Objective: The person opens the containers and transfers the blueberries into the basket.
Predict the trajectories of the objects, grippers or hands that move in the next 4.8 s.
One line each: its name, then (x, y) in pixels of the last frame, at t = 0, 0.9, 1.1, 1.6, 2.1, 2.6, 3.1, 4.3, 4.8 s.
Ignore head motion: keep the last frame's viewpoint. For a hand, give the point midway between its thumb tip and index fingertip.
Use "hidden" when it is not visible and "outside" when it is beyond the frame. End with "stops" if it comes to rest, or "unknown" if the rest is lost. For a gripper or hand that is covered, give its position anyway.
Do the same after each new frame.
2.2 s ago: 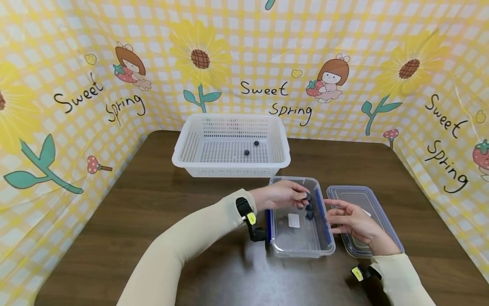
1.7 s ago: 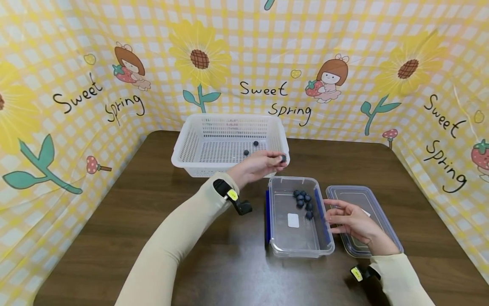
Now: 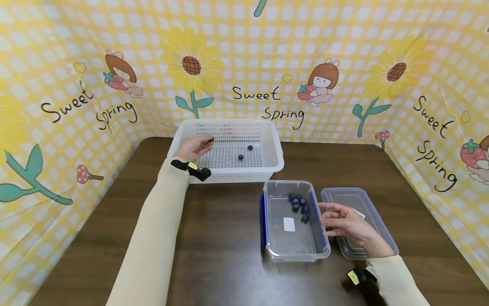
blueberry: (212, 139) (202, 144) stops
blueberry: (305, 218) (305, 218) (305, 218) (305, 218) (305, 218) (305, 220) hidden (307, 209) (294, 184)
left hand: (205, 137) (222, 133) (242, 140) (276, 177) (291, 207) (299, 215) (302, 219) (301, 207) (286, 182)

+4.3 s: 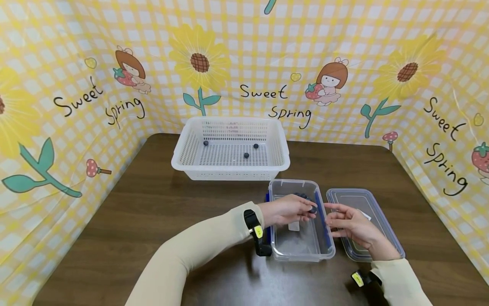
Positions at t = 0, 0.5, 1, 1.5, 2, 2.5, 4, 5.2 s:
blueberry: (313, 209) (299, 184) (274, 155) (245, 139) (229, 131) (226, 133) (227, 142) (227, 142)
left hand: (306, 207) (292, 181) (265, 153) (238, 137) (222, 130) (215, 128) (271, 148) (301, 205)

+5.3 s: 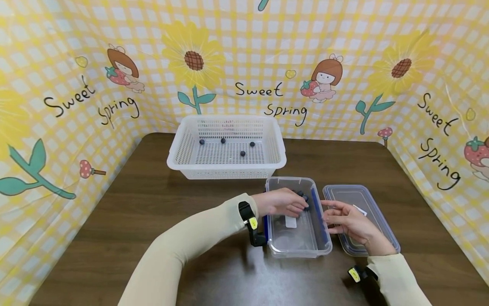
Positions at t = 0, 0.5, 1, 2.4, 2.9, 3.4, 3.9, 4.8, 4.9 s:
blueberry: (306, 208) (307, 208) (308, 209) (313, 217) (302, 190) (274, 157) (236, 135) (213, 157) (213, 157)
left hand: (297, 204) (300, 205) (301, 206) (306, 215) (294, 188) (267, 156) (228, 133) (210, 130) (212, 131)

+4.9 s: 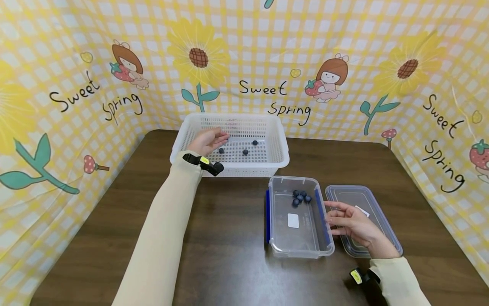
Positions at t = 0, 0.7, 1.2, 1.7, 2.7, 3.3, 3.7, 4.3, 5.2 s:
blueberry: (296, 202) (296, 202) (296, 202) (296, 202) (301, 211) (302, 216) (304, 212) (301, 187) (265, 144)
left hand: (215, 129) (255, 140) (285, 170) (292, 191) (295, 207) (298, 210) (300, 209) (293, 182) (256, 144)

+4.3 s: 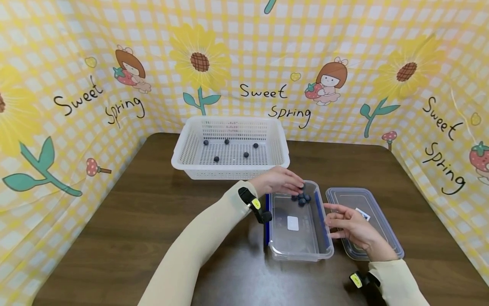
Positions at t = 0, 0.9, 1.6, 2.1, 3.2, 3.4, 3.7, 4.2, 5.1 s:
blueberry: (301, 189) (265, 147) (228, 135) (216, 135) (253, 142) stops
left hand: (294, 184) (257, 146) (222, 134) (209, 132) (234, 131) (249, 136) (272, 153) (291, 185) (297, 194)

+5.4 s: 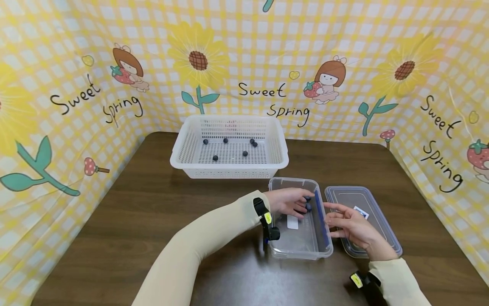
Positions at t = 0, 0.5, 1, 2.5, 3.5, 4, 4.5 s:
blueberry: (308, 206) (311, 209) (311, 210) (273, 143) (221, 130) (221, 135) (231, 143)
left hand: (301, 198) (304, 206) (305, 207) (264, 142) (214, 128) (206, 130) (221, 129)

